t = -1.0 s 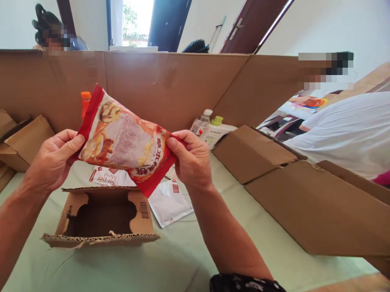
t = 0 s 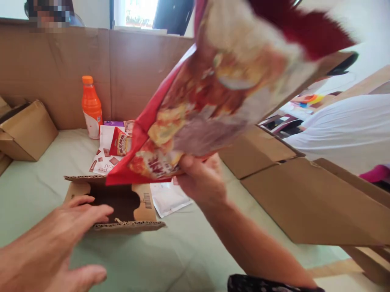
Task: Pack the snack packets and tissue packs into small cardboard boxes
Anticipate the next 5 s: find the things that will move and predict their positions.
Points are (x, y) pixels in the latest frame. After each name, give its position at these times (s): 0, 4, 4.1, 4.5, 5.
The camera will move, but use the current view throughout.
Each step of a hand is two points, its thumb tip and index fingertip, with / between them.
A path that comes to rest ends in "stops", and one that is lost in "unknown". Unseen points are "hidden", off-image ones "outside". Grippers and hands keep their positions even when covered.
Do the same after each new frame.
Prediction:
small cardboard box: (116, 204) (120, 214) (120, 215) (115, 206) (120, 206)
red snack bag: (219, 97) (112, 217) stops
white Super Meal packet: (169, 197) hidden (145, 194) (110, 201) (115, 205)
white Super Meal packet: hidden (122, 159) (122, 159) (122, 159) (132, 154)
left hand: (88, 251)/(106, 222) (84, 235)/(113, 235) (85, 238)/(113, 237) (89, 230)/(100, 224) (91, 232)/(106, 227)

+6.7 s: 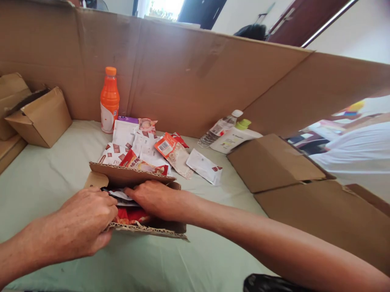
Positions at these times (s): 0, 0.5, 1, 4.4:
small cardboard box: (139, 203) (135, 201) (128, 199) (371, 238)
white Super Meal packet: (121, 195) (130, 193) (130, 193) hidden
left hand: (106, 228)/(107, 228) (86, 224)/(101, 207) (87, 215)/(96, 196) (171, 128)/(169, 115)
right hand: (137, 209)/(129, 197) (184, 192)/(169, 193) (166, 223)/(155, 204) (323, 268)/(388, 263)

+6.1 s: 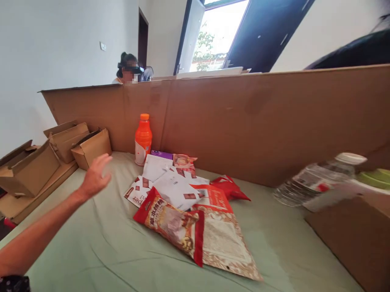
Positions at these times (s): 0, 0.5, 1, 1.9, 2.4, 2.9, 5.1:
small cardboard box: (91, 149) (92, 151) (118, 246) (152, 250) (152, 256) (152, 260) hidden
red snack bag: (172, 225) (172, 225) (172, 225) (172, 225) (167, 201) (219, 216) (154, 269)
white Super Meal packet: (177, 190) (177, 190) (177, 190) (177, 190) (177, 190) hidden (170, 281)
left hand: (116, 170)/(115, 158) (89, 152)/(85, 150) (68, 254)/(78, 257) unknown

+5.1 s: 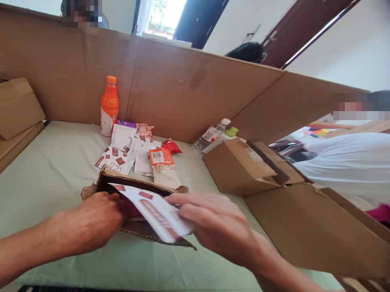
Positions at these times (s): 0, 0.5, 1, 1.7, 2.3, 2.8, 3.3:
small cardboard box: hidden (141, 208) (147, 213) (145, 216) (142, 214) (139, 211) (141, 201)
white Super Meal packet: (152, 211) (123, 193) (134, 198) stops
white Super Meal packet: (115, 161) (115, 161) (115, 161) (117, 151) (135, 195) (124, 192) (141, 190)
right hand: (185, 203)/(179, 216) (138, 203)/(132, 199) (148, 150)/(140, 154) (125, 153)/(125, 153) (152, 202)/(149, 203) (142, 205)/(129, 196) (186, 209)/(171, 200)

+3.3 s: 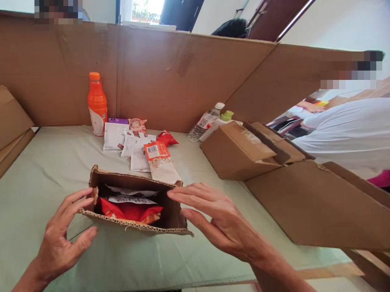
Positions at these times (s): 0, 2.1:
small cardboard box: (135, 203) (252, 226)
left hand: (89, 221)/(93, 202) (190, 214)/(217, 208)
right hand: (181, 207)/(165, 199) (293, 275)/(305, 245)

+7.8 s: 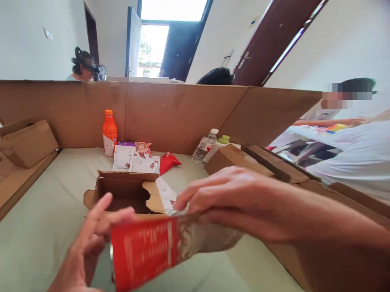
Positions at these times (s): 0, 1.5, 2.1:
orange and beige nut pouch: (171, 243) (159, 237) (238, 153)
left hand: outside/(109, 199) (164, 286)/(171, 265) (124, 240)/(128, 220)

